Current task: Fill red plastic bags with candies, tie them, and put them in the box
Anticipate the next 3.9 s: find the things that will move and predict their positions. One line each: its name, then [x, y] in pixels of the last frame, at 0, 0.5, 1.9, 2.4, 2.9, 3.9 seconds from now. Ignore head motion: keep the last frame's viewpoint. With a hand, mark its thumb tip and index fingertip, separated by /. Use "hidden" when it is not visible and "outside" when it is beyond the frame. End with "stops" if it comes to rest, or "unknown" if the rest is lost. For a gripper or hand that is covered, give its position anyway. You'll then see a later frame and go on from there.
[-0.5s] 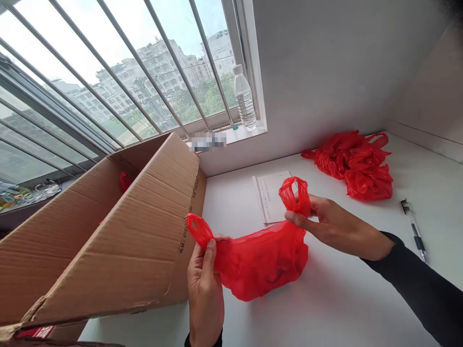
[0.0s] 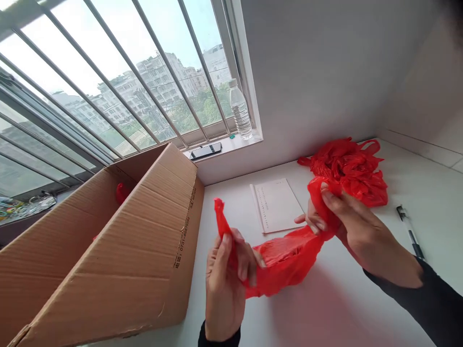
red plastic bag: [282, 262] [303, 245] [288, 259] [284, 253] [276, 250] [273, 244]
left hand: [228, 233]/[244, 242] [328, 260]/[328, 251] [271, 239]/[288, 221] [263, 227]/[283, 217] [255, 218]/[260, 231] [253, 225]/[257, 234]
right hand: [323, 190]/[320, 219] [296, 239]/[277, 231] [286, 209]/[275, 217] [284, 212]/[283, 216] [288, 207]/[284, 211] [296, 199]/[297, 203]

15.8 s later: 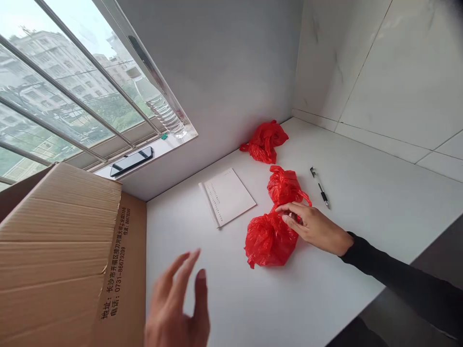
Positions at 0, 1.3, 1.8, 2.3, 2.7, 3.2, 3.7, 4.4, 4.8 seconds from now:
red plastic bag: [270, 240] [244, 283] [249, 281] [236, 286] [229, 302] [238, 304] [250, 275] [245, 282] [238, 300]
left hand: [227, 267]/[223, 246] [213, 290]/[211, 280] [224, 290]/[218, 278] [183, 299]/[193, 316] [192, 315]/[197, 313] [189, 334]/[170, 307] unknown
right hand: [285, 215]/[276, 213] [278, 240]/[277, 240] [275, 233]/[278, 239] [280, 233]/[276, 222] [246, 274]/[228, 261] [245, 274]/[225, 252] [242, 257]/[240, 246] [262, 233]/[271, 235] [242, 253]/[237, 254]

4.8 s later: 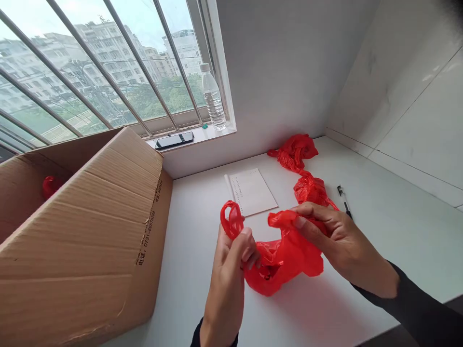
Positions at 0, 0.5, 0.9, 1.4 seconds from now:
red plastic bag: [281, 258] [277, 273] [271, 279] [272, 275]
left hand: [251, 229]/[250, 246] [262, 232]/[270, 278] [253, 240]/[276, 236] [271, 259]/[273, 258]
right hand: [289, 222]/[278, 226] [272, 231]/[267, 227] [291, 263]/[293, 271] [274, 247]/[263, 229]

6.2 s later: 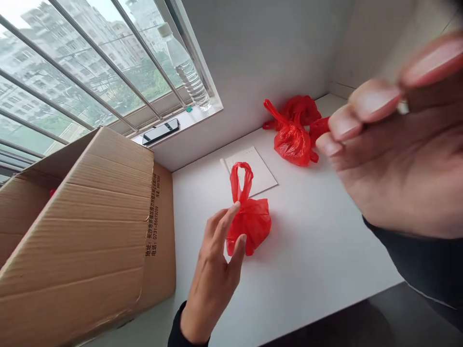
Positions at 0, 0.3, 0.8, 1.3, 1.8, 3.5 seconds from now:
red plastic bag: [250, 223] [246, 226] [240, 214] [237, 208] [234, 210] [222, 220]
left hand: [243, 237]/[242, 208] [235, 222]/[228, 206] [220, 213]/[214, 204] [197, 187]/[198, 191] [200, 183]/[204, 186] [177, 201]/[187, 190]
right hand: [356, 118]/[323, 158] [240, 203]/[237, 199] [254, 189]/[253, 185] [265, 172]/[268, 177] [265, 190]/[260, 193] [283, 227]/[276, 239]

